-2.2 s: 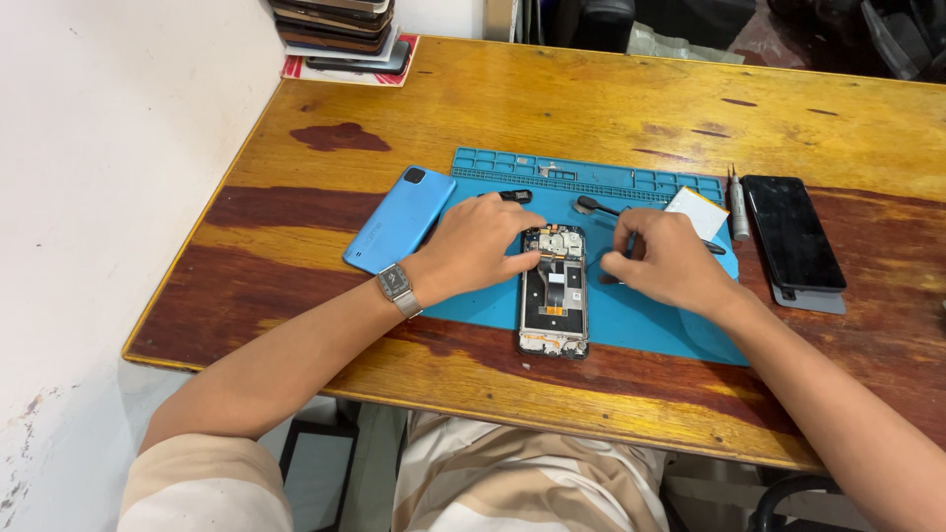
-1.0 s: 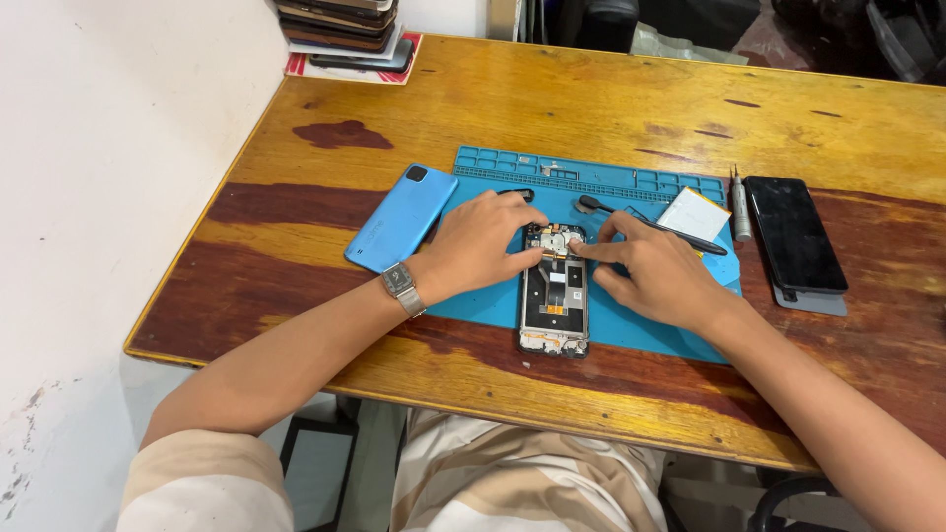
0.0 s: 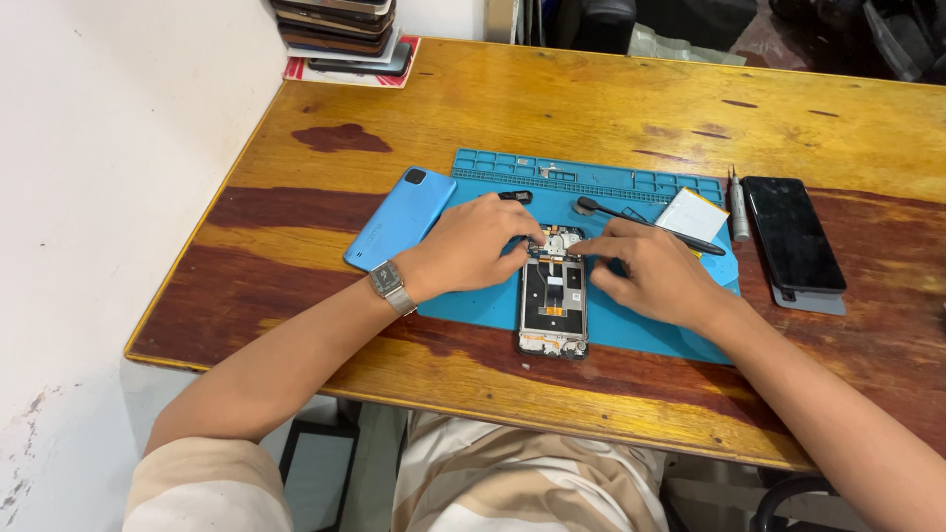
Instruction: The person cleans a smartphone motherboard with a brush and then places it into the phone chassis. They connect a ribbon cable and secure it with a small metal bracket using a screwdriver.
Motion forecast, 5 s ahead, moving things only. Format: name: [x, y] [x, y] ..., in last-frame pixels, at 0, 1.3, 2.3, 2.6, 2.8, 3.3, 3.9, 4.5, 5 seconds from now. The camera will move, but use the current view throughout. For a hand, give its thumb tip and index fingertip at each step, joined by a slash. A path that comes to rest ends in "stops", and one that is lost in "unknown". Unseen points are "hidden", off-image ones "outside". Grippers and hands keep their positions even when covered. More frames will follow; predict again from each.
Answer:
left hand: [523, 250]/[536, 245] [527, 255]/[536, 245] [527, 256]/[536, 245] [527, 256]/[536, 246] [527, 255]/[535, 246] [527, 256]/[536, 245] [529, 256]/[536, 245] [528, 257]/[535, 243] [569, 285]/[578, 252]
right hand: [600, 272]/[576, 252] [600, 263]/[588, 234] [602, 263]/[587, 237] [603, 265]/[588, 237] [602, 266]/[587, 238] [602, 265]/[587, 236] [602, 264]/[586, 235] [599, 266]/[585, 238] [610, 260]/[593, 236]

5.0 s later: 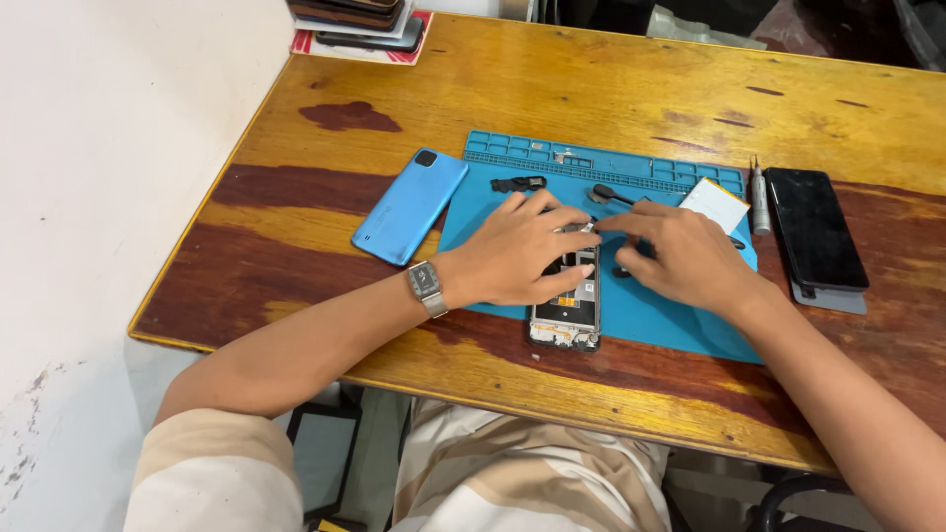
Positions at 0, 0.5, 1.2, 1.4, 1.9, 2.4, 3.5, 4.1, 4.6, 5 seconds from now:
opened smartphone chassis: [568, 285] [566, 285] [568, 307] [568, 309] [572, 281] [613, 269] [617, 280] [618, 283] [619, 285] [617, 276]
left hand: [582, 277]/[592, 243] [577, 273]/[594, 241] [561, 274]/[554, 233] [561, 249]/[553, 235] [556, 245]/[540, 217] [584, 237]/[583, 226] [601, 259]/[608, 234] [601, 266]/[613, 237] [604, 272]/[615, 238] [595, 252]/[600, 228]
right hand: [624, 252]/[607, 227] [619, 251]/[610, 231] [577, 286]/[585, 242] [543, 358]/[587, 242] [580, 347]/[593, 222] [607, 256]/[615, 216] [619, 245]/[623, 239] [621, 252]/[621, 245] [623, 256]/[623, 254] [631, 255]/[623, 230]

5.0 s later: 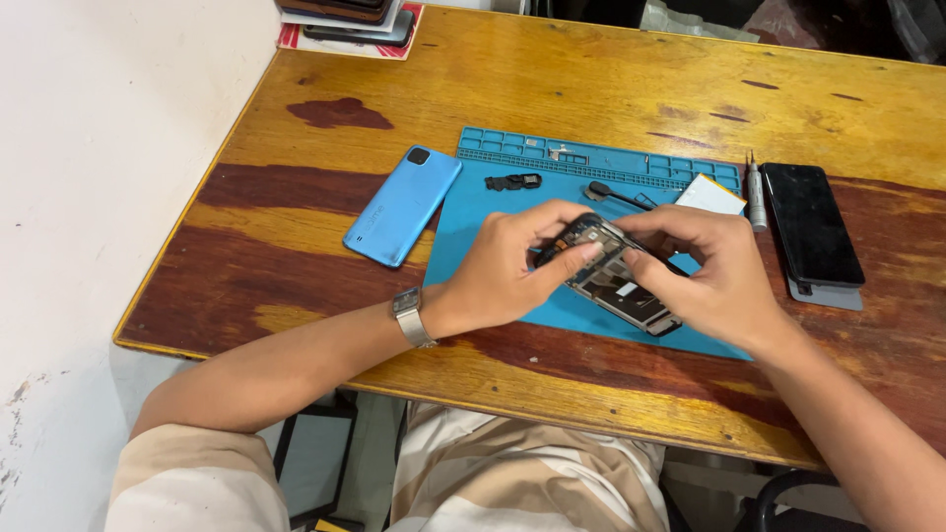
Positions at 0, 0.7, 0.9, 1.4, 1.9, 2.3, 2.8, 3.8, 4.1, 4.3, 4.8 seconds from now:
opened smartphone chassis: [615, 276] [615, 270] [618, 271] [616, 277] [611, 275] [611, 277] [611, 276] [589, 284] [568, 280] [558, 263] [556, 267]
black cleaning brush: [645, 208] [645, 208] [645, 208] [645, 208] [645, 208] [645, 208] [645, 208] [645, 208] [645, 208] [667, 217] [615, 242]
left hand: [593, 252]/[598, 227] [580, 238]/[580, 220] [584, 240]/[587, 217] [590, 244]/[602, 204] [584, 243]/[585, 189] [584, 243]/[588, 204] [584, 247]/[590, 207] [550, 259]/[525, 236] [525, 264]/[492, 241] [519, 244]/[492, 225] [519, 247]/[495, 226]
right hand: [629, 254]/[620, 229] [628, 238]/[612, 225] [628, 238]/[616, 227] [626, 237]/[619, 223] [623, 238]/[615, 211] [624, 250]/[594, 219] [626, 250]/[594, 220] [671, 247]/[686, 234] [684, 274]/[695, 271] [666, 231]/[676, 213] [627, 256]/[605, 236]

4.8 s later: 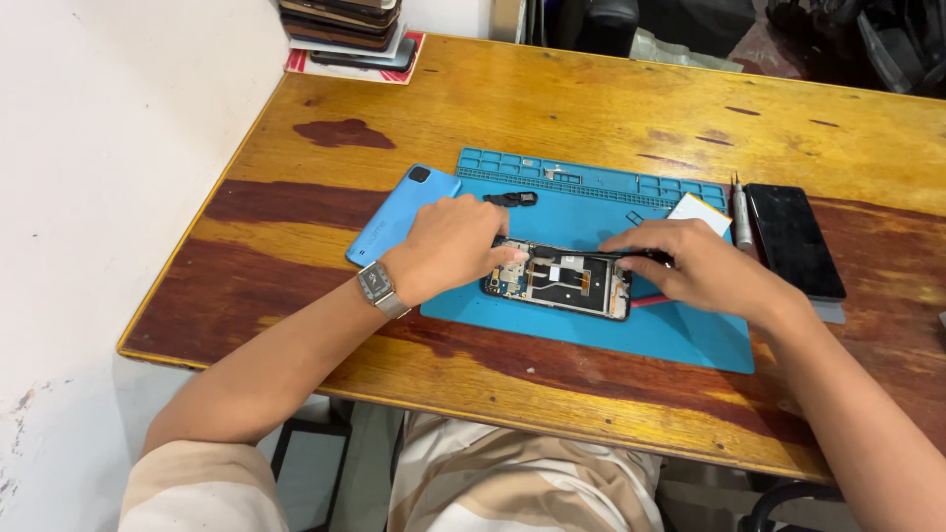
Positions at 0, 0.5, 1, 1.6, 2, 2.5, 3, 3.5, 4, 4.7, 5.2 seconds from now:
opened smartphone chassis: [556, 279] [558, 280] [562, 283] [560, 270] [557, 260] stops
black cleaning brush: [612, 254] [608, 263] [663, 259] [673, 271] [680, 277] [641, 277] [608, 278] [631, 278] [642, 271] [632, 251] [622, 269]
left hand: [520, 260]/[496, 239] [522, 264]/[495, 239] [532, 317]/[533, 242] [536, 301]/[536, 234] [536, 290]/[534, 228] [536, 294]/[535, 230] [533, 296]/[534, 227] [536, 297]/[538, 229] [536, 294]/[539, 228] [535, 292]/[557, 256] [534, 295]/[542, 248]
right hand: [624, 269]/[603, 250] [641, 277]/[617, 257] [669, 274]/[655, 254] [677, 281]/[664, 267] [675, 293]/[669, 287] [636, 290]/[617, 278] [621, 292]/[609, 282] [634, 287]/[621, 279] [637, 282]/[624, 275] [644, 266]/[637, 258] [622, 278]/[610, 269]

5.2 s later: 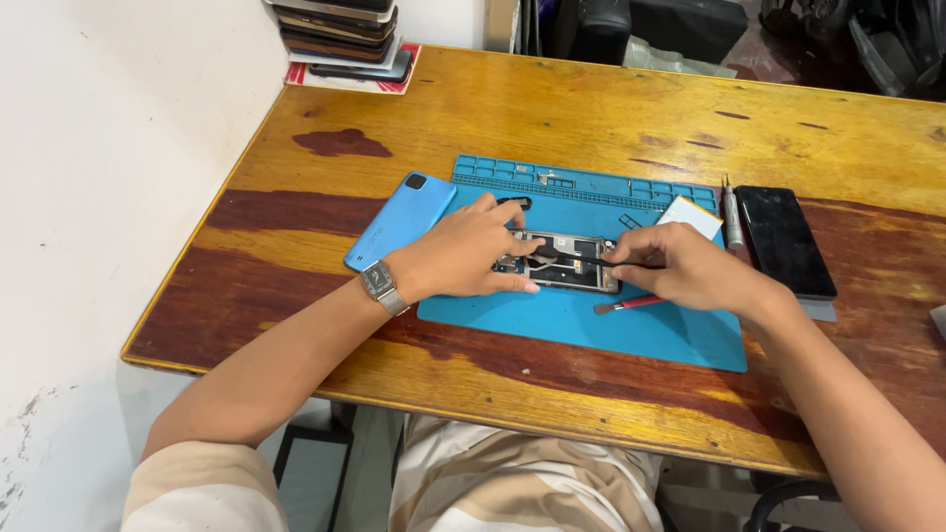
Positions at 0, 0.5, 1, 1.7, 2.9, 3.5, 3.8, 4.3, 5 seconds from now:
black cleaning brush: [609, 263] [600, 265] [620, 248] [685, 255] [680, 248] [679, 257] [677, 249] [677, 213] [602, 248]
left hand: [530, 296]/[538, 249] [533, 300]/[528, 241] [530, 298]/[535, 244] [534, 294]/[547, 260] [532, 295]/[546, 259] [533, 295]/[546, 258] [532, 296]/[545, 260] [533, 298]/[544, 223] [527, 302]/[542, 210]
right hand: [617, 278]/[605, 270] [606, 278]/[595, 266] [628, 265]/[620, 253] [685, 260]/[691, 268] [673, 254]/[681, 260] [671, 265]/[680, 269] [673, 239]/[673, 254] [666, 225]/[675, 214] [619, 269]/[588, 239]

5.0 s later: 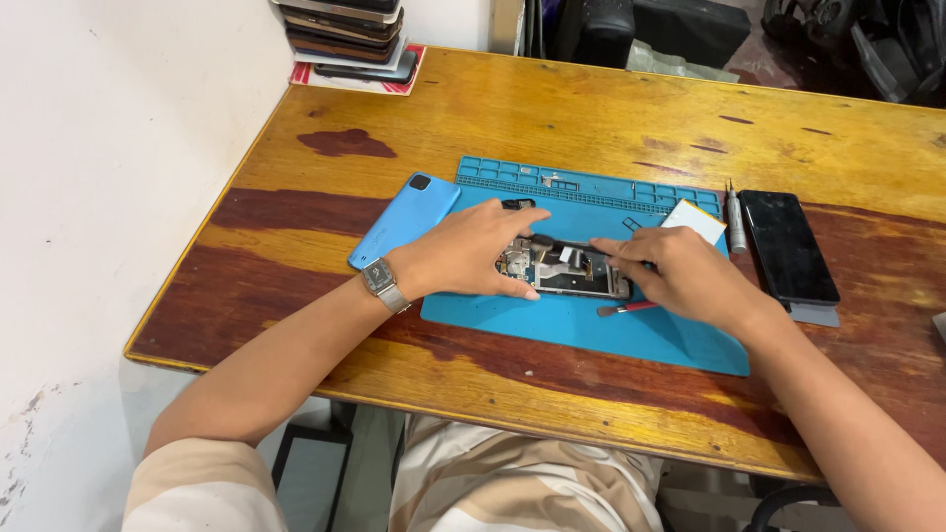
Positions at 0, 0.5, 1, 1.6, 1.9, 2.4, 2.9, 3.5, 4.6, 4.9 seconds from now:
black cleaning brush: [605, 250] [601, 251] [605, 255] [589, 268] [642, 226] [700, 205] [667, 243] [651, 256] [659, 237] [659, 237]
left hand: [529, 303]/[544, 211] [525, 219]/[525, 193] [497, 213]/[490, 205] [495, 194]/[492, 197] [497, 206]/[494, 203] [516, 227]/[506, 215] [519, 236]/[509, 221] [549, 304]/[556, 230] [537, 314]/[555, 257] [547, 319]/[568, 246]
right hand: [621, 271]/[590, 241] [619, 270]/[592, 244] [618, 269]/[591, 240] [605, 287]/[576, 261] [647, 243]/[631, 217] [684, 238]/[683, 212] [671, 280]/[663, 249] [656, 277]/[640, 260] [661, 289]/[661, 267] [661, 286]/[675, 257]

